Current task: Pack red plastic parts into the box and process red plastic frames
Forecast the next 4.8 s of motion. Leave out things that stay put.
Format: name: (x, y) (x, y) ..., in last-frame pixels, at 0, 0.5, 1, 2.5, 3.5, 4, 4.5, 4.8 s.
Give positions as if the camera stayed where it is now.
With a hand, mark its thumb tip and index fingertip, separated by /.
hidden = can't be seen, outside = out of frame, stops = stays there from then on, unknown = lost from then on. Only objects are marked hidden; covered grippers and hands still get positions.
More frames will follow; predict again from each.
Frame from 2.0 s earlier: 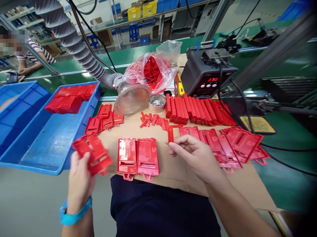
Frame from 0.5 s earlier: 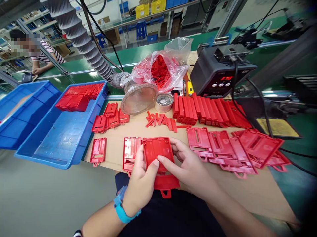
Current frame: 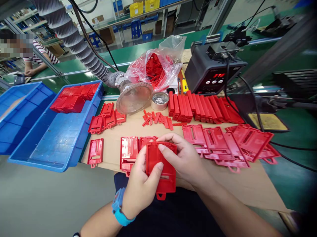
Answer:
red plastic frame: (161, 168) (163, 170) (163, 167) (156, 161) (149, 151) stops
red plastic frame: (96, 151) (96, 151) (96, 151) (96, 151) (94, 150) (97, 149) (148, 150) (152, 150)
small red plastic strip: hidden hidden hidden hidden (169, 123) (169, 124) (173, 134) (169, 138)
left hand: (159, 161)/(152, 144) (163, 165)/(153, 144) (162, 162)/(157, 144) (140, 149)/(141, 137) (87, 150)/(85, 148) (93, 144)/(99, 140) (146, 156)/(137, 133) (149, 157)/(138, 133)
right hand: (159, 145)/(159, 143) (162, 147)/(159, 144) (163, 147)/(160, 144) (157, 139)/(154, 131) (173, 126)/(173, 126) (176, 128)/(173, 129) (177, 141)/(178, 142) (177, 147)/(178, 147)

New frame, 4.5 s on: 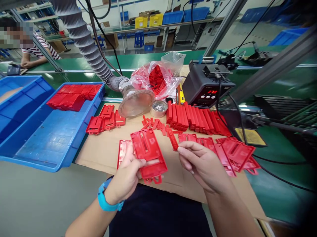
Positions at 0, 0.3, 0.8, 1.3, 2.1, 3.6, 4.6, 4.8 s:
red plastic frame: (149, 153) (152, 154) (154, 155) (156, 158) (162, 169) (146, 150) (145, 145) (145, 146)
small red plastic strip: (173, 140) (170, 144) (153, 147) hidden hidden hidden hidden hidden
left hand: (148, 160)/(139, 136) (150, 160)/(139, 137) (154, 162)/(148, 141) (153, 156)/(148, 140) (161, 165)/(152, 146) (130, 146)/(131, 136) (136, 152)/(138, 145) (104, 132)/(104, 129)
right hand: (177, 147)/(177, 148) (177, 152)/(178, 153) (160, 158)/(157, 155) (164, 159)/(164, 151) (164, 147)/(160, 144) (149, 133)/(149, 138) (149, 129)/(146, 133) (160, 126)/(158, 129)

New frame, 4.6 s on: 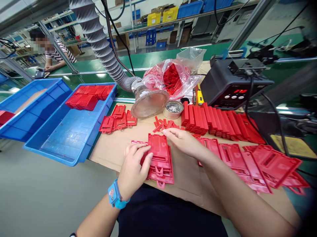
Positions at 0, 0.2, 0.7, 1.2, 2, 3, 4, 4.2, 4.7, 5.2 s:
red plastic frame: (107, 124) (107, 124) (109, 123) (101, 128) (146, 156) (179, 179) (189, 187) (187, 184) (188, 186) (189, 187)
small red plastic strip: hidden hidden (178, 134) (201, 144) (191, 158) (198, 176) hidden hidden hidden hidden
left hand: (150, 155)/(151, 148) (117, 133)/(116, 129) (106, 127)/(103, 125) (97, 132)/(100, 130) (142, 159)/(138, 137) (175, 175)/(171, 154) (187, 180)/(175, 158) (185, 178)/(179, 158) (186, 178)/(180, 157) (184, 181)/(178, 159)
right hand: (163, 132)/(160, 136) (175, 129)/(173, 132) (178, 137)/(181, 139) (202, 147)/(205, 155) (189, 163)/(195, 160) (209, 178)/(207, 172) (191, 164)/(187, 161) (189, 164)/(184, 158) (189, 162)/(189, 166) (191, 163)/(189, 165)

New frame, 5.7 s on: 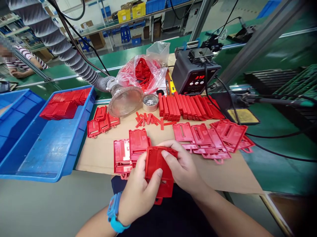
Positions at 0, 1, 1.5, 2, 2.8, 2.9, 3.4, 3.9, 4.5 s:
red plastic frame: (145, 160) (145, 160) (145, 160) (147, 173) (141, 172) stops
red plastic frame: (139, 142) (139, 142) (139, 143) (143, 153) (141, 145) (141, 145) (140, 141) (149, 160) (144, 155)
red plastic frame: (160, 172) (173, 152) (163, 158) stops
small red plastic strip: hidden (161, 124) (161, 124) (161, 124) (162, 122) (161, 123) (165, 143) (167, 160) (165, 155)
left hand: (159, 169)/(152, 149) (135, 149)/(135, 135) (143, 126)/(143, 126) (144, 131)/(143, 130) (142, 124)/(142, 130) (143, 123)/(141, 130) (136, 124)/(137, 125) (146, 142)/(146, 139) (144, 134)/(146, 135)
right hand: (163, 150)/(158, 150) (175, 137)/(175, 129) (161, 144)/(162, 138) (166, 139)/(166, 133) (163, 127)/(166, 131) (162, 128)/(166, 133) (165, 149)/(167, 155) (167, 168)/(168, 173) (165, 162)/(167, 168)

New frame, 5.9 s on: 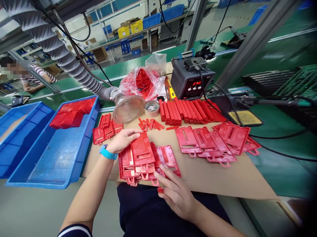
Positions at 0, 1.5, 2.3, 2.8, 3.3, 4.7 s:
red plastic frame: (143, 150) (147, 157) (141, 166) stops
red plastic frame: (99, 135) (99, 135) (99, 135) (99, 135) (101, 134) (152, 153)
small red plastic strip: (161, 190) (172, 163) (170, 165) (169, 163) (176, 155) (154, 150)
left hand: (140, 134)/(142, 132) (146, 141)/(149, 140) (142, 145)/(144, 143) (145, 147)/(148, 144) (103, 129)/(104, 129) (153, 160)/(149, 141)
right hand: (162, 193)/(160, 194) (173, 172)/(172, 173) (169, 173)/(170, 173) (169, 171)/(170, 173) (175, 164)/(175, 167) (158, 152)/(157, 153)

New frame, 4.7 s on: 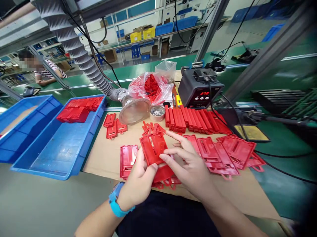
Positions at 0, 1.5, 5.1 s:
red plastic frame: (156, 155) (160, 163) (157, 167)
soldering iron: (272, 119) (272, 119) (204, 171)
left hand: (158, 161)/(154, 143) (159, 160)/(158, 145) (155, 168)/(147, 146)
right hand: (163, 154)/(162, 155) (161, 143)/(159, 141) (206, 177)/(211, 171)

